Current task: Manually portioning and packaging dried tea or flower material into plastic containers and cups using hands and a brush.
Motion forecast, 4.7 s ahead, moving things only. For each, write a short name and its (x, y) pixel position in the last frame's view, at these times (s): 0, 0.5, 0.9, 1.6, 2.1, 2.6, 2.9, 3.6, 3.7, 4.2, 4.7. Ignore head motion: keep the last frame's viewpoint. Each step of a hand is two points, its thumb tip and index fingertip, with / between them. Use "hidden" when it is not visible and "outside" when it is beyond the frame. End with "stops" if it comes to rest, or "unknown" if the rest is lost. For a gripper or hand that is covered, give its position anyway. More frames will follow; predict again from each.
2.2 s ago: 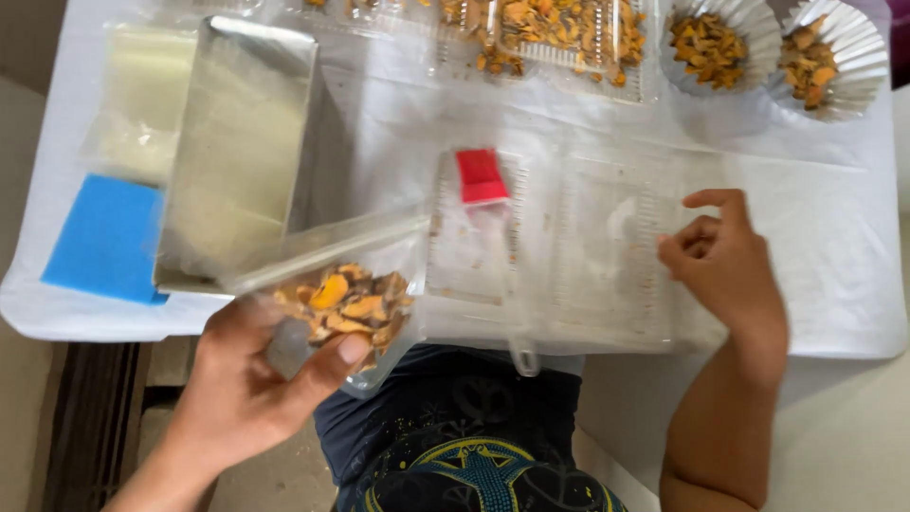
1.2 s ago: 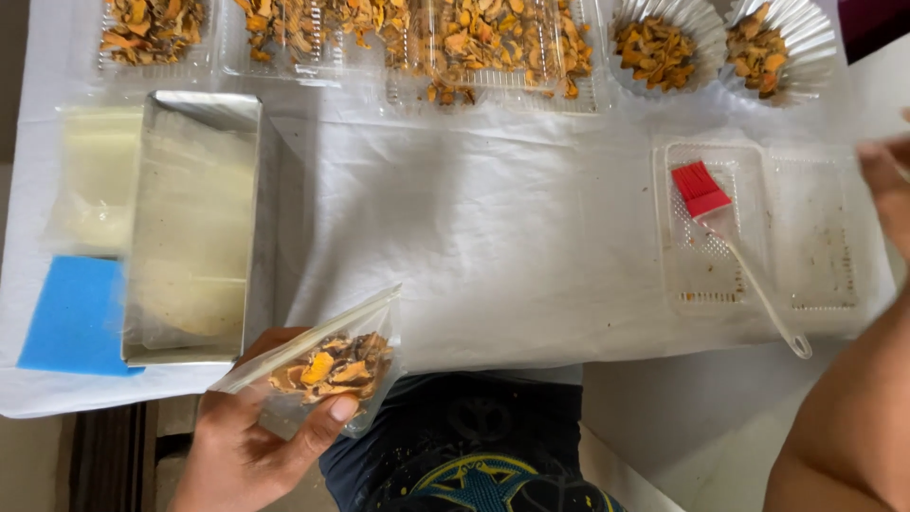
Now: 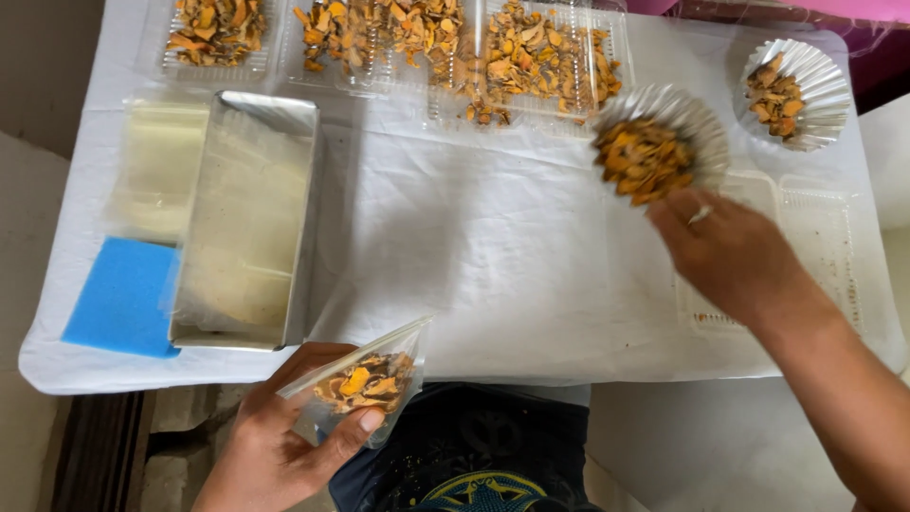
clear zip bag of dried orange slices: (363, 384) (304, 420) outside (96, 307) (81, 315) (81, 315) (81, 315) hidden hidden hidden hidden
red silicone brush with clear handle: (715, 275) (715, 275) (715, 275) (715, 275) (715, 275) (715, 275) (715, 275) (634, 265) (647, 266) (661, 331) (344, 318)
fluted metal cup of dried slices: (658, 146) (504, 232) (507, 227) (507, 227) (507, 227) (507, 227) (495, 241) (488, 265) stops
left hand: (370, 412)/(370, 372) (300, 460)/(302, 408) outside (44, 307)/outside (80, 310)/(11, 297) (434, 315)/(465, 280) (446, 295)/(461, 288) (467, 329)/(470, 307) (475, 333)/(479, 316) (638, 276)/(646, 288) (433, 270)/(426, 226)
right hand: (692, 227)/(663, 213) (531, 312)/(536, 290) (673, 260)/(700, 227) (650, 276)/(653, 244) (612, 307)/(609, 273) (575, 321)/(572, 289) (624, 330)/(636, 307) (637, 275)/(642, 266) (645, 277)/(649, 273) (656, 330)/(648, 337) (551, 336)/(553, 308)

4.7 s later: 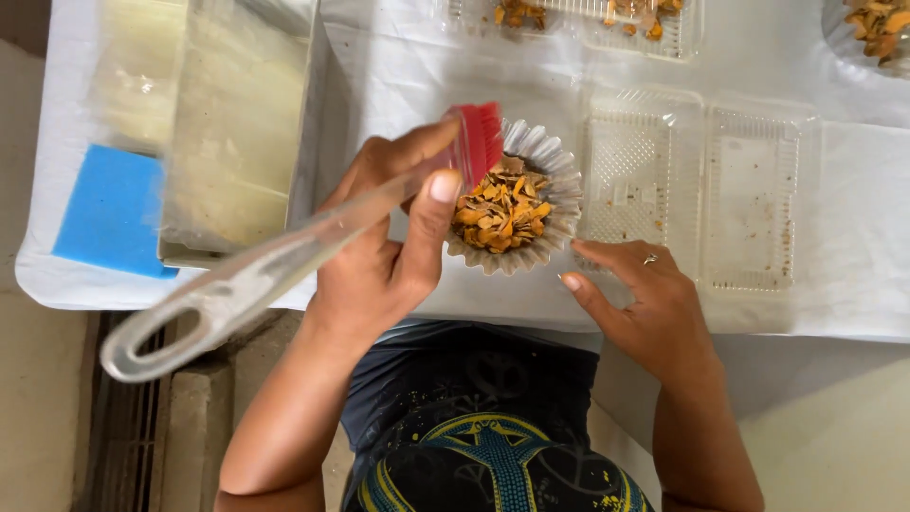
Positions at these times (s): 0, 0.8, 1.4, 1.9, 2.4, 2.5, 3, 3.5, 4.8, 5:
red silicone brush with clear handle: (334, 230) (336, 258) (389, 285) (335, 272) (334, 288) (331, 284) (381, 297) (348, 287) (302, 307) (363, 315)
dried orange slice: hidden hidden (572, 186) hidden hidden hidden hidden (615, 218) hidden hidden
dried orange slice: hidden hidden hidden hidden hidden hidden (534, 201) (678, 174) hidden hidden
dried orange slice: hidden hidden hidden hidden hidden hidden hidden hidden (506, 206) (538, 176)
left hand: (450, 189)/(445, 135) (426, 225)/(428, 182) (466, 250)/(483, 213) (420, 228)/(428, 193) (401, 248)/(400, 215) (399, 244)/(406, 210) (456, 256)/(469, 231) (422, 244)/(423, 215) (397, 251)/(409, 216) (441, 266)/(451, 234)
right hand: (576, 280)/(580, 249) (523, 210)/(528, 182) (572, 209)/(560, 184) (645, 192)/(659, 167) (521, 214)/(539, 201) (523, 204)/(535, 205) (551, 208)/(552, 207) (671, 193)/(685, 199) (516, 211)/(504, 209) (546, 191)/(539, 178)

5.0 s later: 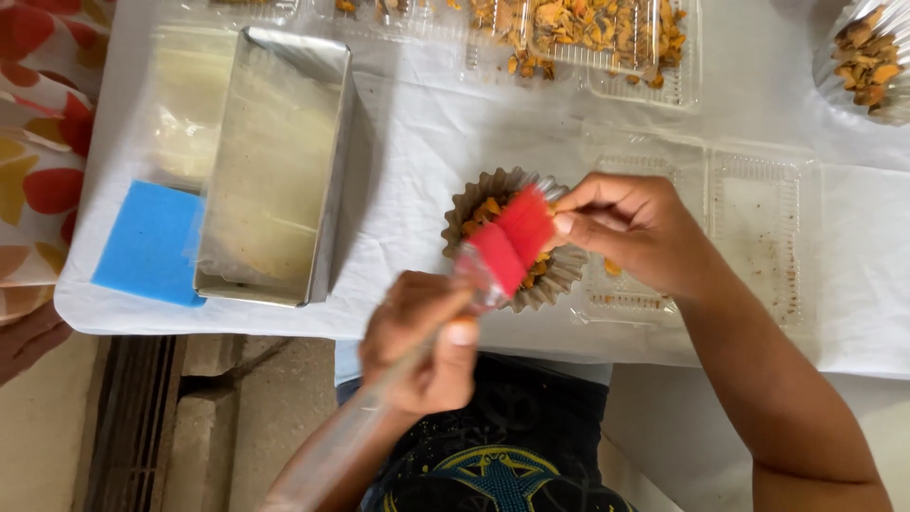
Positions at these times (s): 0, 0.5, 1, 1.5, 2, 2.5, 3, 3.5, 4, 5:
red silicone brush with clear handle: (415, 353) (423, 324) (442, 346) (411, 327) (390, 332) (443, 365) (406, 315) (394, 324) (405, 328) (414, 327)
dried orange slice: (552, 216) (579, 206) (536, 221) (621, 256) hidden hidden hidden hidden hidden hidden
dried orange slice: hidden hidden hidden hidden hidden (540, 222) (620, 237) stops
left hand: (465, 302)/(475, 273) (480, 271)/(495, 248) (500, 284)/(494, 273) (470, 268)/(464, 254) (451, 279)/(440, 254) (494, 296)/(493, 282) (461, 275)/(461, 247) (452, 282)/(453, 254) (462, 288)/(462, 262) (468, 281)/(470, 256)
right hand: (560, 230)/(553, 218) (590, 222)/(589, 213) (555, 233)/(559, 227) (632, 267)/(635, 243) (524, 232)/(539, 231) (547, 226)/(551, 227) (629, 266)/(632, 266) (534, 253)/(559, 258) (546, 256)/(569, 265) (626, 254)/(648, 240)

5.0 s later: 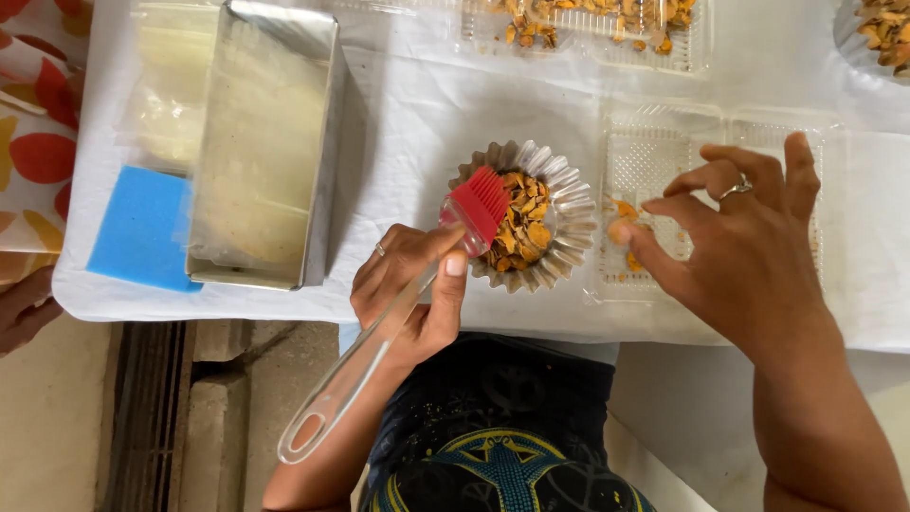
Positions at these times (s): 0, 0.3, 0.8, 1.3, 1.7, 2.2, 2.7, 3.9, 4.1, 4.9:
red silicone brush with clear handle: (402, 306) (396, 310) (426, 336) (456, 345) (496, 344) (448, 313) (439, 304) (414, 324) (405, 321) (397, 251)
dried orange slice: hidden hidden hidden (551, 164) (572, 171) (623, 253) hidden hidden hidden hidden
left hand: (457, 258)/(460, 232) (449, 262)/(451, 236) (472, 283)/(477, 265) (498, 285)/(502, 276) (521, 289)/(523, 283) (484, 262)/(490, 243) (475, 267)/(474, 234) (462, 279)/(460, 247) (454, 278)/(454, 248) (441, 233)/(461, 228)
right hand: (628, 228)/(651, 214) (545, 211)/(539, 195) (540, 206)/(540, 203) (561, 174)/(556, 166) (580, 181)/(570, 170) (625, 245)/(651, 226) (539, 229)/(549, 220) (616, 248)/(630, 233) (537, 249)/(542, 230) (580, 221)/(572, 237)

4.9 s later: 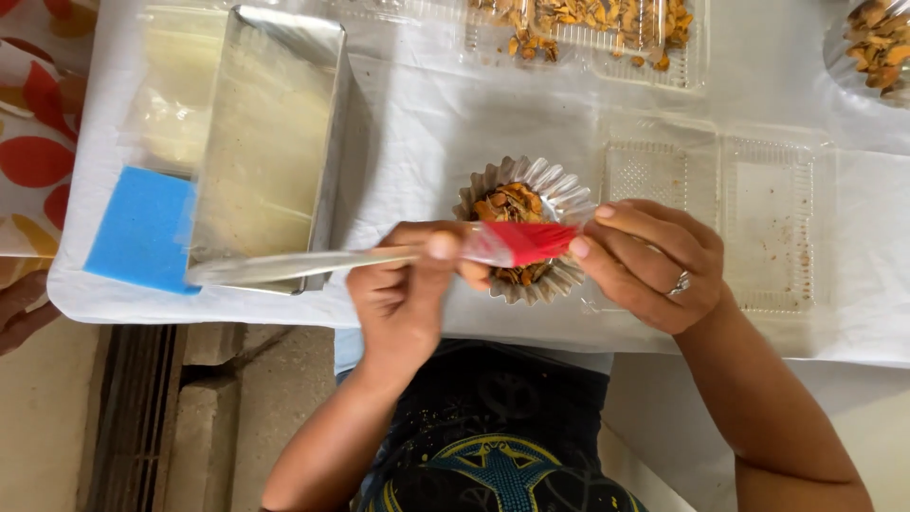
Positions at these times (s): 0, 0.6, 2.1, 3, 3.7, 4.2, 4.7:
red silicone brush with clear handle: (405, 256) (413, 308) (438, 337) (431, 309) (440, 325) (465, 333) (435, 312)
dried orange slice: hidden hidden (548, 215) (646, 225) hidden hidden hidden
dried orange slice: hidden hidden hidden hidden (534, 223) (578, 219) (654, 226)
left hand: (450, 239)/(469, 234) (474, 267)/(472, 238) (488, 300)/(491, 270) (471, 274)/(475, 252) (476, 307)/(472, 263) (503, 296)/(508, 265) (474, 286)/(466, 245)
right hand: (586, 229)/(577, 245) (594, 245)/(618, 224) (551, 216)/(557, 218) (621, 235)/(641, 229) (539, 226)/(550, 224) (578, 216)/(582, 212) (639, 239)/(646, 227)

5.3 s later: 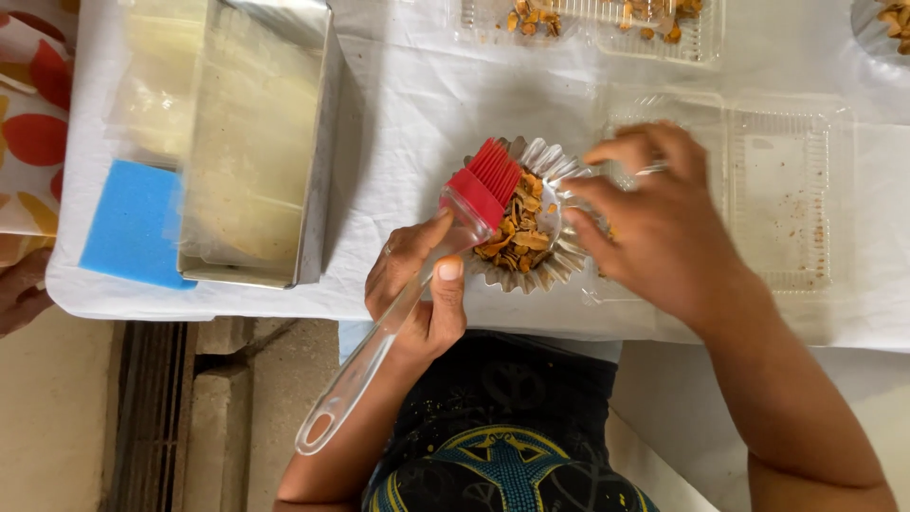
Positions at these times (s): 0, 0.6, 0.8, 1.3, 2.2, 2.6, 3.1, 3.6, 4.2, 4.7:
red silicone brush with clear handle: (412, 289) (416, 290) (414, 293) (450, 341) (415, 325) (421, 339) (441, 320) (395, 294) (394, 291) (410, 301)
dried orange slice: hidden hidden hidden (555, 195) (650, 208) hidden hidden hidden hidden hidden
left hand: (454, 262)/(442, 220) (456, 262)/(449, 221) (456, 265)/(450, 225) (495, 305)/(496, 270) (459, 284)/(454, 251) (463, 312)/(462, 274) (485, 280)/(489, 255) (439, 259)/(437, 228) (435, 254)/(436, 227) (442, 272)/(448, 249)
right hand: (571, 217)/(574, 187) (542, 210)/(544, 204) (543, 204)/(563, 218) (566, 216)/(569, 218) (525, 258)/(554, 242) (538, 237)/(543, 223) (565, 187)/(554, 192) (579, 223)/(596, 186) (497, 222)/(508, 205) (530, 207)/(535, 187)

